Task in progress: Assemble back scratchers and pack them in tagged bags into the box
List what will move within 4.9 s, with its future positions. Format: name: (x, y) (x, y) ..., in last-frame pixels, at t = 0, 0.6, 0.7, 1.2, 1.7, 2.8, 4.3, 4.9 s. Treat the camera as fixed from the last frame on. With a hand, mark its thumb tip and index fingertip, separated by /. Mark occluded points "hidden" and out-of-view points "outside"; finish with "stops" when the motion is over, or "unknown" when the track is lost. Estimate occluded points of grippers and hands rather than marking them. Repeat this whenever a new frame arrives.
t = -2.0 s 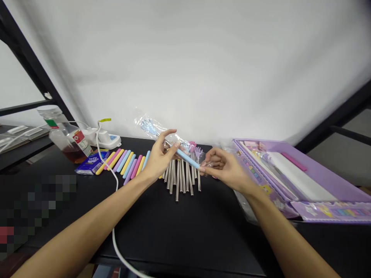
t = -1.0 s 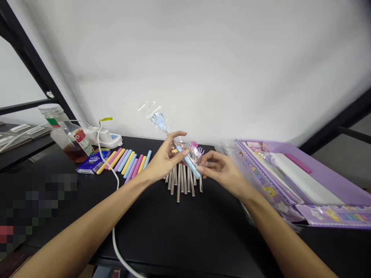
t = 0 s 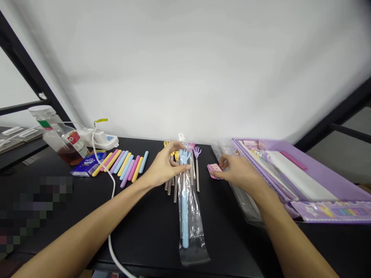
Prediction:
blue back scratcher in clear bag: (187, 199) (189, 210) (190, 212) (191, 215) (192, 217) (192, 223) (191, 221) (189, 218)
pink paper tag: (213, 169) (213, 169) (213, 168) (211, 165) (207, 148) (205, 153) (205, 161) (205, 162)
left hand: (192, 166)/(184, 151) (195, 178)/(190, 141) (195, 181)/(189, 139) (198, 185)/(193, 142) (202, 193)/(195, 141) (206, 206)/(196, 144) (205, 202)/(198, 142) (205, 196)/(197, 139)
right hand: (214, 170)/(221, 169) (215, 172)/(220, 169) (216, 172)/(220, 169) (216, 168)/(217, 160) (216, 150)/(215, 148) (212, 152)/(212, 149) (209, 157)/(206, 152) (208, 156)/(212, 152)

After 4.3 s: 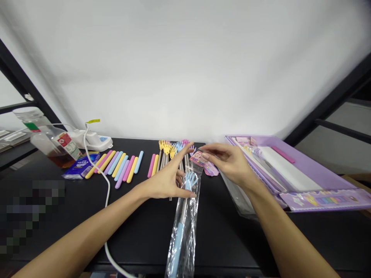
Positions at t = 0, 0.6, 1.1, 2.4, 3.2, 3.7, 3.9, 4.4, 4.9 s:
blue back scratcher in clear bag: (185, 218) (183, 215) (185, 211) (284, 143) (264, 164) stops
pink paper tag: (199, 159) (198, 160) (194, 154) (264, 103) (251, 124) (243, 137) stops
purple claw with telescopic metal shaft: hidden hidden hidden hidden hidden (193, 164) (195, 165) (190, 155) (188, 158)
left hand: (199, 199)/(190, 140) (198, 192)/(189, 138) (197, 184)/(185, 136) (253, 127)/(247, 129) (225, 143)/(225, 146) (173, 163)/(175, 162) (178, 169)/(178, 170) (141, 149)/(142, 154) (127, 158)/(134, 157)
right hand: (202, 154)/(199, 150) (201, 154)/(205, 149) (197, 156)/(199, 149) (275, 142)/(274, 137) (244, 135)/(241, 137) (194, 169)/(194, 166) (194, 170)/(196, 164) (185, 159)/(186, 154) (181, 155)/(184, 157)

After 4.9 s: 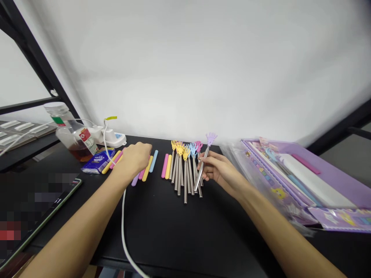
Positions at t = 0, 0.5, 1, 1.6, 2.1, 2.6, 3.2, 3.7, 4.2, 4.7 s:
purple claw with telescopic metal shaft: (204, 161) (208, 159) (231, 154) (232, 158) (231, 159) (241, 153) (230, 157) (228, 159) (225, 162) (223, 163)
purple handle grip: (136, 178) (152, 165) (189, 155) (190, 162) (192, 164) (203, 160) (192, 163) (190, 165) (191, 166) (192, 167)
pink handle grip: (141, 174) (153, 171) (156, 161) stops
yellow handle grip: (147, 169) (156, 171) hidden hidden hidden hidden hidden hidden hidden hidden
blue handle grip: (154, 161) (162, 162) hidden hidden hidden hidden hidden hidden hidden hidden
left hand: (141, 156)/(147, 155) (159, 153)/(163, 144) (195, 161)/(206, 147) (199, 166)/(197, 162) (201, 166)/(197, 161) (197, 163)/(198, 161) (192, 150)/(186, 164) (190, 144)/(197, 162) (193, 148)/(196, 164) (195, 150)/(196, 166)
right hand: (198, 157)/(201, 159) (204, 152)/(206, 157) (242, 137)/(237, 152) (238, 138)/(233, 157) (234, 137)/(227, 158) (250, 129)/(242, 146) (245, 136)/(251, 148) (237, 145)/(250, 156) (233, 148)/(243, 159) (231, 149)/(239, 161)

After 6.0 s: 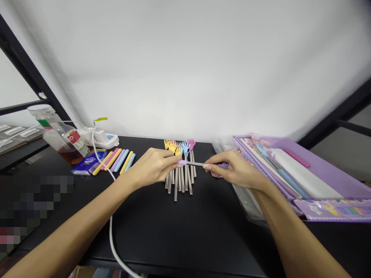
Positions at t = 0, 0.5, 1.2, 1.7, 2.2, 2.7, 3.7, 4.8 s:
purple claw with telescopic metal shaft: (205, 164) (203, 168) (200, 153) (206, 148) (230, 137) (227, 141) (207, 144) (199, 150)
purple handle grip: (176, 162) (178, 166) hidden hidden hidden (110, 145) (127, 143) (148, 156)
left hand: (181, 165)/(181, 162) (185, 168)/(182, 164) (179, 157)/(177, 155) (183, 156)/(180, 156) (171, 147)/(168, 150) (164, 144)/(167, 148) (173, 144)/(171, 147) (179, 151)/(182, 149)
right hand: (203, 167)/(209, 176) (199, 170)/(206, 180) (203, 163)/(201, 154) (208, 147)/(211, 149) (252, 125)/(250, 135) (278, 133)/(272, 139) (239, 135)/(233, 143) (199, 144)/(202, 152)

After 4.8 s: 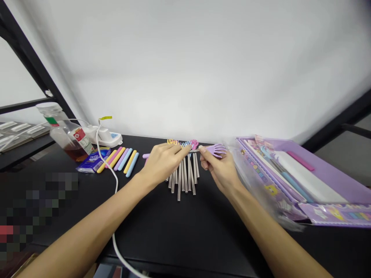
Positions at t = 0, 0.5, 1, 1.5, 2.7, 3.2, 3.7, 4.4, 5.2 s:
purple claw with telescopic metal shaft: (203, 151) (210, 144) (232, 143) (227, 143) (221, 147) (211, 154) (263, 136) (234, 145) (227, 146)
purple handle grip: (152, 155) (127, 152) (118, 142) (132, 153) (185, 150) (174, 165) (227, 171) (217, 174) (216, 174)
left hand: (183, 151)/(186, 149) (179, 146)/(182, 146) (163, 140)/(166, 145) (184, 147)/(186, 149) (183, 153)/(181, 149) (161, 123)/(182, 143) (187, 144)/(191, 160) (195, 156)/(196, 170) (197, 159)/(197, 172)
right hand: (203, 145)/(206, 153) (249, 128)/(238, 141) (308, 139)/(298, 141) (275, 130)/(264, 139) (224, 140)/(225, 144) (214, 146)/(215, 150) (281, 110)/(263, 129) (238, 126)/(231, 150) (228, 130)/(224, 153)

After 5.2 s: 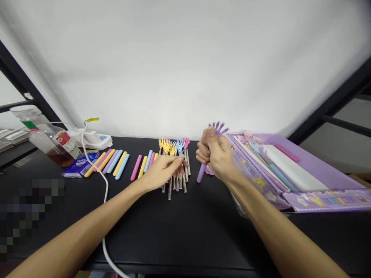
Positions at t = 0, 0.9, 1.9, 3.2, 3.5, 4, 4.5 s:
purple claw with telescopic metal shaft: (212, 142) (218, 140) (190, 117) (200, 128) (204, 125) (259, 133) (256, 149)
purple handle grip: (202, 171) (194, 158) (185, 156) (219, 160) (227, 158) (280, 173) (279, 179)
clear plastic bag: hidden hidden (195, 172) (179, 155) (192, 152) (214, 162) (210, 147)
left hand: (186, 157)/(188, 170) (198, 159)/(197, 164) (191, 148)/(196, 155) (179, 143)/(175, 132) (185, 149)/(180, 128) (221, 154)/(221, 132) (226, 141)/(232, 139)

